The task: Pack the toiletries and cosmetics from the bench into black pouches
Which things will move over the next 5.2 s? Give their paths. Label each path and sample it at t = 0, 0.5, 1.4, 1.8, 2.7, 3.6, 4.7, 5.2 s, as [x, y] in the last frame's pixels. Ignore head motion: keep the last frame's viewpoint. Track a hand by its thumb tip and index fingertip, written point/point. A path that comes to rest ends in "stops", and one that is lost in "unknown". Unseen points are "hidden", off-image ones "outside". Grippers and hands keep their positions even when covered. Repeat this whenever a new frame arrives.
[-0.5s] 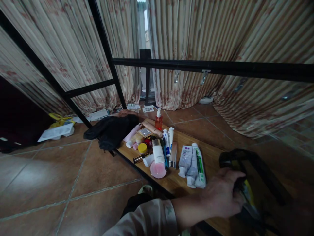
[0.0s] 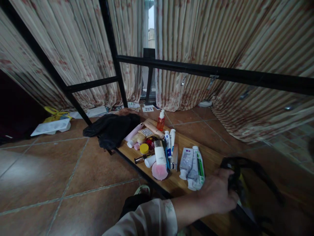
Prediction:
black mesh pouch: [251, 195] [256, 197] [262, 193] [264, 204] [255, 199] [265, 195] hidden [251, 202]
white tube with purple logo: [186, 163] [186, 163] [186, 163] [186, 163] [183, 157] [224, 157] [188, 160] [184, 159]
left hand: [236, 197]/[235, 173] [218, 186]/[227, 180] [240, 197]/[246, 189] [237, 201]/[238, 187] [234, 200]/[234, 188] [247, 203]/[249, 187] unknown

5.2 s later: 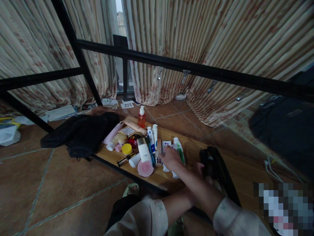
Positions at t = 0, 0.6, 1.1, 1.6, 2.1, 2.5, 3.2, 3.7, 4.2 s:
black mesh pouch: [219, 176] [219, 179] [220, 175] [220, 169] [225, 180] [225, 181] [228, 179] [231, 179] [231, 179]
rose-gold tube with silver cap: [159, 150] [159, 149] [167, 151] [212, 157] [242, 176] [233, 173] [220, 172] [219, 170] [227, 177]
right hand: [162, 154]/[164, 151] [155, 154]/[160, 153] [164, 152]/[166, 156] [209, 163]/[207, 165] [240, 178]/[236, 180] [234, 187]/[237, 187] [224, 181]/[223, 176] [218, 185]/[218, 176] [233, 184]/[231, 175]

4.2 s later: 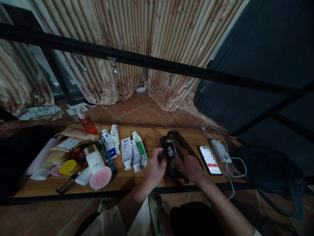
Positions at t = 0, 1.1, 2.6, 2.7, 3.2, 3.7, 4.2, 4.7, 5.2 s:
left hand: [164, 159]/[165, 150] [163, 163]/[165, 152] [164, 167]/[163, 154] [162, 167]/[162, 153] stops

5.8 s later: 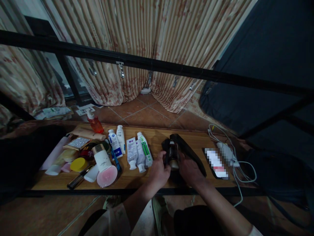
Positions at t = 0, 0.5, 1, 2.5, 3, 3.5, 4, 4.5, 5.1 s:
white tube with purple logo: [132, 153] [132, 153] [132, 153] [129, 150] [130, 147] [171, 156] [182, 158] [187, 153] [186, 153]
left hand: [166, 166]/[167, 153] [165, 164]/[167, 152] [163, 158]/[161, 147] unknown
right hand: [182, 162]/[177, 150] [179, 162]/[178, 151] [177, 158]/[180, 146] [128, 160]/[135, 147] [133, 153]/[133, 153] [173, 159]/[172, 162] [186, 162]/[184, 161] [192, 159]/[191, 159] [193, 158]/[190, 158]

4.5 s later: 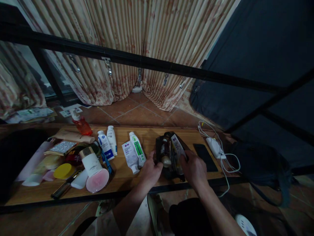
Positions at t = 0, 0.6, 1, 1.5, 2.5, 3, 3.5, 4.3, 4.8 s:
black mesh pouch: [172, 155] [171, 156] [170, 156] [171, 157] [171, 157] [173, 156] [173, 154] [176, 163] [175, 162]
white tube with purple logo: [179, 151] [178, 150] [178, 151] [172, 153] [172, 153] [174, 151] [173, 149] hidden hidden
left hand: [159, 164]/[159, 152] [159, 166]/[158, 153] [159, 166]/[158, 153] [159, 166]/[159, 154] [160, 167]/[159, 154] [162, 167]/[162, 153] [161, 160]/[162, 148] [177, 154]/[173, 143] [172, 165]/[162, 156]
right hand: [184, 156]/[183, 156] [184, 155]/[182, 155] [183, 156]/[181, 157] [176, 159]/[174, 155] [177, 159]/[175, 157] [182, 155]/[181, 150] [184, 149]/[180, 147] [188, 154]/[187, 148] [189, 153]/[182, 153]

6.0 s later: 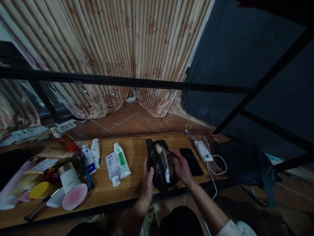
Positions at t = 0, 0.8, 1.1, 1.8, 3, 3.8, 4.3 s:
black mesh pouch: [161, 164] [165, 164] [170, 162] [173, 155] [171, 158] stops
left hand: [150, 168]/[147, 158] [163, 169]/[164, 159] [172, 170]/[169, 155] [170, 168]/[167, 153] [113, 188]/[119, 183] [94, 188]/[99, 185] [95, 188]/[100, 185]
right hand: [173, 159]/[169, 151] [165, 164]/[167, 154] [176, 158]/[175, 151] [180, 150]/[181, 147] [131, 177]/[130, 171] [124, 170]/[127, 164] [120, 166]/[125, 159]

